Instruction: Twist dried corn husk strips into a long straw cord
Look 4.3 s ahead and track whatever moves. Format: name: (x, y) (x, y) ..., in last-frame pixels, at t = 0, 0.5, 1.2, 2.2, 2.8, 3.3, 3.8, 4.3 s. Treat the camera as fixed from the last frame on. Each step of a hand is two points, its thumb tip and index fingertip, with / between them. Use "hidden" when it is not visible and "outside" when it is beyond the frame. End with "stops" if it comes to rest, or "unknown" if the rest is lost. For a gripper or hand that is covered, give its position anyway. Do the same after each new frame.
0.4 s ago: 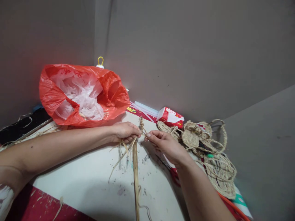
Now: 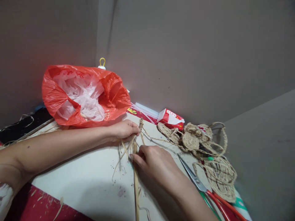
twisted corn husk cord: (141, 128) (140, 127) (142, 128) (143, 127) (144, 127) (146, 129) stops
wide dried corn husk strip: (136, 181) (156, 179) (134, 175) (131, 178) (128, 175) (126, 179) (133, 176) (123, 176)
left hand: (143, 131)/(137, 134) (143, 132)/(136, 136) (145, 135)/(139, 141) (142, 133)/(139, 139) (144, 133)/(139, 140) (146, 135)/(141, 142) (150, 131)/(142, 137) (147, 131)/(140, 139)
right hand: (136, 155)/(142, 162) (142, 152)/(146, 152) (136, 149)/(138, 153) (135, 151)/(136, 152) (135, 150)/(136, 152) (136, 150)/(137, 155) (142, 147)/(143, 151) (136, 151)/(138, 154)

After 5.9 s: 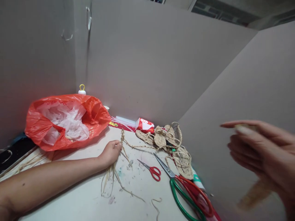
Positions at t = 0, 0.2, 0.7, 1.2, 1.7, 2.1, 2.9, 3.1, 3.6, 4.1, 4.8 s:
wide dried corn husk strip: (256, 193) (165, 191) (153, 202) stops
left hand: (124, 143)/(120, 150) (123, 143)/(121, 149) (122, 142)/(121, 148) (123, 141)/(122, 146) (124, 144)/(124, 148) (126, 145)/(126, 149) (126, 145)/(127, 150) (126, 146)/(127, 150) (126, 146)/(127, 150) (127, 148)/(124, 154) (122, 148)/(120, 153)
right hand: (229, 129)/(216, 125) (161, 152)/(160, 149) (110, 163)/(116, 165) (128, 148)/(127, 154) (132, 144)/(134, 154) (132, 143)/(131, 151) (130, 145)/(131, 153) (129, 146)/(129, 152) (124, 164)/(129, 172) (124, 147)/(126, 156) (124, 147)/(128, 156)

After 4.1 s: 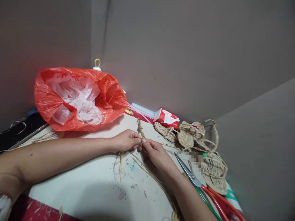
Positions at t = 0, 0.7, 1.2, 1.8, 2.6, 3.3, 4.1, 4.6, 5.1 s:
left hand: (145, 141)/(141, 148) (139, 140)/(135, 145) (135, 159)/(136, 161) (142, 142)/(144, 147) (143, 138)/(139, 139) (142, 134)/(134, 134) (147, 140)/(136, 141) stops
right hand: (141, 139)/(142, 150) (141, 140)/(144, 151) (140, 141)/(141, 149) (143, 141)/(144, 148) (151, 139)/(147, 145) (149, 155)/(150, 159) (145, 145)/(149, 149) (149, 141)/(150, 146) (149, 146)/(151, 155)

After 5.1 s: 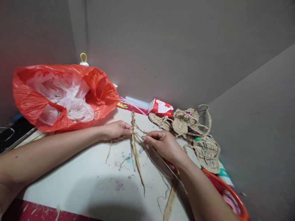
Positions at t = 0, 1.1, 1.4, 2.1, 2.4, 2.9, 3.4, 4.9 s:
left hand: (139, 133)/(129, 136) (139, 134)/(129, 135) (139, 133)/(130, 136) (139, 133)/(131, 137) (140, 133)/(132, 138) (137, 135)/(132, 141) (137, 134)/(136, 139) (136, 134)/(136, 137)
right hand: (142, 137)/(145, 146) (145, 134)/(145, 138) (140, 131)/(140, 133) (136, 134)/(137, 137) (135, 134)/(137, 135) (136, 136)/(140, 145) (136, 136)/(140, 145) (120, 159)/(122, 161)

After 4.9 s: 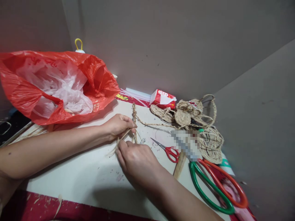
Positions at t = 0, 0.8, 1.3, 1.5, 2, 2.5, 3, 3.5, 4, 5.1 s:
left hand: (137, 126)/(136, 129) (136, 127)/(136, 129) (136, 126)/(136, 131) (134, 126)/(136, 127) (133, 131)/(133, 137) (133, 138)/(136, 139) (137, 130)/(135, 133) (134, 128)/(134, 134) (137, 129)/(132, 132) (138, 130)/(132, 134)
right hand: (121, 151)/(122, 154) (134, 124)/(134, 132) (133, 122)/(137, 134) (133, 123)/(139, 135) (133, 125)/(135, 135) (132, 127)/(139, 137) (133, 127)/(142, 135) (135, 128)/(137, 134) (133, 130)/(134, 137) (130, 145)/(128, 147)

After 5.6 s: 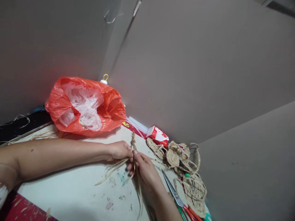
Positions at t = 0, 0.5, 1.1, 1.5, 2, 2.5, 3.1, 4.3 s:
left hand: (137, 157)/(133, 161) (128, 157)/(129, 161) unknown
right hand: (135, 149)/(133, 158) (132, 153)/(137, 165) (132, 154)/(133, 163) (137, 154)/(137, 161) (133, 158)/(134, 165) (136, 161)/(135, 170) (124, 171)/(121, 178) (134, 156)/(137, 166)

